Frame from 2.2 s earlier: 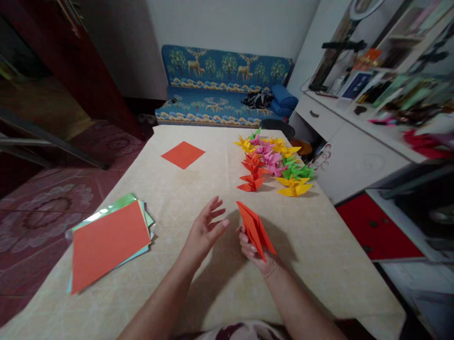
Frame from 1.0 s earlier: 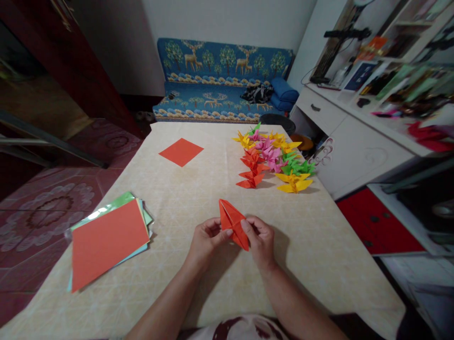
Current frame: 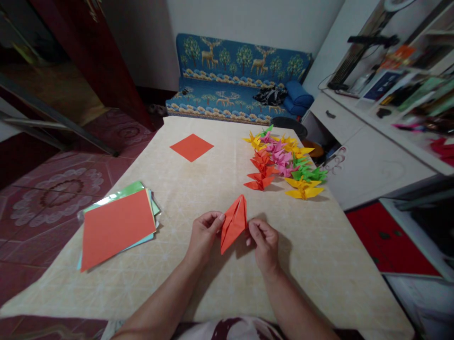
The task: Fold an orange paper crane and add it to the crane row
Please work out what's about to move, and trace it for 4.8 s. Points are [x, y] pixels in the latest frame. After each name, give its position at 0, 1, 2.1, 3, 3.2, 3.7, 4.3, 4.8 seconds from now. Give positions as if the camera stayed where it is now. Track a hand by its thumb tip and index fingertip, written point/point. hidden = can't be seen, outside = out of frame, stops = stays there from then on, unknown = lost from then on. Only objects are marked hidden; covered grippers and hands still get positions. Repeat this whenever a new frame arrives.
partly folded orange paper crane: [234, 223] [242, 221] [225, 249] [232, 227] [228, 227] [224, 227] [220, 224] [221, 223]
left hand: [226, 217]/[226, 221] [232, 229]/[240, 225] [230, 229]/[230, 237] [206, 226]/[214, 224] [213, 227]/[222, 223] [218, 226]/[222, 224] [214, 222]/[220, 225] [214, 221]/[220, 225]
right hand: [251, 224]/[248, 232] [252, 221]/[250, 229] [237, 233]/[234, 219] [258, 233]/[244, 230] [248, 234]/[233, 233] [223, 231]/[221, 227] [221, 227]/[223, 233] [224, 225]/[225, 232]

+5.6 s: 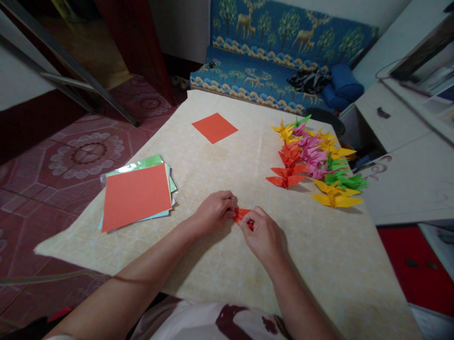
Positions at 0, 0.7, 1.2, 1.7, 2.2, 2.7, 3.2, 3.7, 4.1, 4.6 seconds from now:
partly folded orange paper crane: [242, 215] [244, 215] [243, 216] [243, 215] [242, 215] [247, 215] [252, 221] stops
left hand: [235, 212]/[234, 217] [237, 215]/[233, 215] [240, 216]/[236, 216] [238, 216]/[236, 216] [234, 211]/[234, 214] [242, 219]/[245, 220] [246, 225]/[250, 220] [248, 225]/[248, 221] [242, 226]/[248, 223] [238, 226]/[253, 221]
right hand: [248, 221]/[247, 226] [243, 220]/[247, 225] [244, 219]/[248, 227] [244, 220]/[247, 227] [245, 220]/[247, 226] [251, 222]/[248, 224] [258, 226]/[258, 233] [260, 226]/[261, 235] [253, 227]/[258, 232] [248, 230]/[252, 228]

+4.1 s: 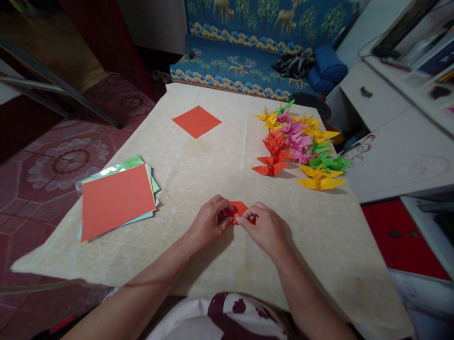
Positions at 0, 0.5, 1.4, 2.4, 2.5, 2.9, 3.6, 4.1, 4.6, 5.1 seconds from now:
right hand: [240, 218]/[246, 222] [236, 222]/[239, 220] [238, 218]/[240, 222] [242, 216]/[243, 222] [243, 216]/[243, 222] [248, 221]/[250, 223] [249, 219]/[255, 224] [250, 219]/[243, 222] [250, 225]/[239, 222] [251, 230]/[237, 222]

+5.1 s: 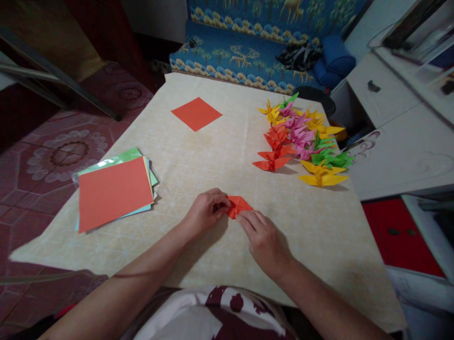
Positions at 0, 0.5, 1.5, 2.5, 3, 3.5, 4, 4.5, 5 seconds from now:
left hand: [225, 208]/[231, 209] [224, 206]/[227, 206] [226, 210]/[231, 208] [227, 231]/[237, 218] [226, 232]/[237, 221] [227, 232]/[240, 220] [227, 233]/[239, 219] [229, 233]/[239, 219] [236, 232]/[244, 216]
right hand: [250, 225]/[235, 217] [241, 216]/[235, 213] [243, 230]/[232, 214] [244, 229]/[238, 212] [244, 232]/[239, 214] [247, 238]/[246, 218] stops

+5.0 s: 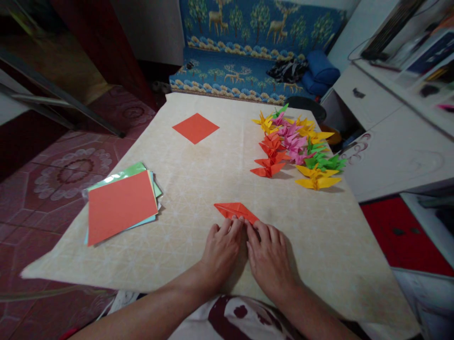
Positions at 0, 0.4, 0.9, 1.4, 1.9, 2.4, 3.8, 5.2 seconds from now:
partly folded orange paper crane: [238, 212] [238, 211] [237, 211] [237, 210] [239, 210] [239, 210] [236, 227] [242, 217]
left hand: [238, 238]/[245, 222] [233, 240]/[241, 224] [221, 232]/[234, 220] [219, 222]/[230, 210] [224, 230]/[240, 216] [226, 229]/[238, 216] [216, 217]/[228, 211] [238, 208]/[235, 215]
right hand: [251, 241]/[246, 222] [248, 238]/[242, 222] [243, 234]/[236, 220] [244, 235]/[237, 221] [243, 242]/[239, 222] [245, 240]/[244, 220] [244, 217]/[244, 218] [243, 196]/[246, 202]

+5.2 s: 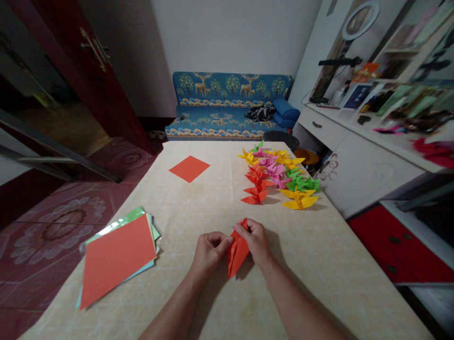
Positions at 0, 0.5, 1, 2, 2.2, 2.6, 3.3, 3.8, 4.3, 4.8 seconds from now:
partly folded orange paper crane: [238, 248] [237, 242] [238, 237] [236, 235] [235, 238] [232, 241] [232, 251] stops
left hand: [233, 238]/[232, 247] [235, 239]/[234, 243] [233, 242]/[231, 241] [222, 236]/[221, 234] [224, 237]/[223, 237] [215, 233]/[219, 233] [215, 261]/[223, 242] [235, 278]/[235, 247] [223, 265]/[231, 252] [225, 258]/[230, 257]
right hand: [236, 226]/[239, 232] [240, 221]/[241, 227] [246, 220]/[245, 223] [244, 228]/[243, 223] [237, 233]/[236, 228] [236, 232]/[239, 236] [247, 264]/[238, 241] [240, 271]/[232, 244] [237, 261]/[230, 255] [238, 255]/[235, 259]

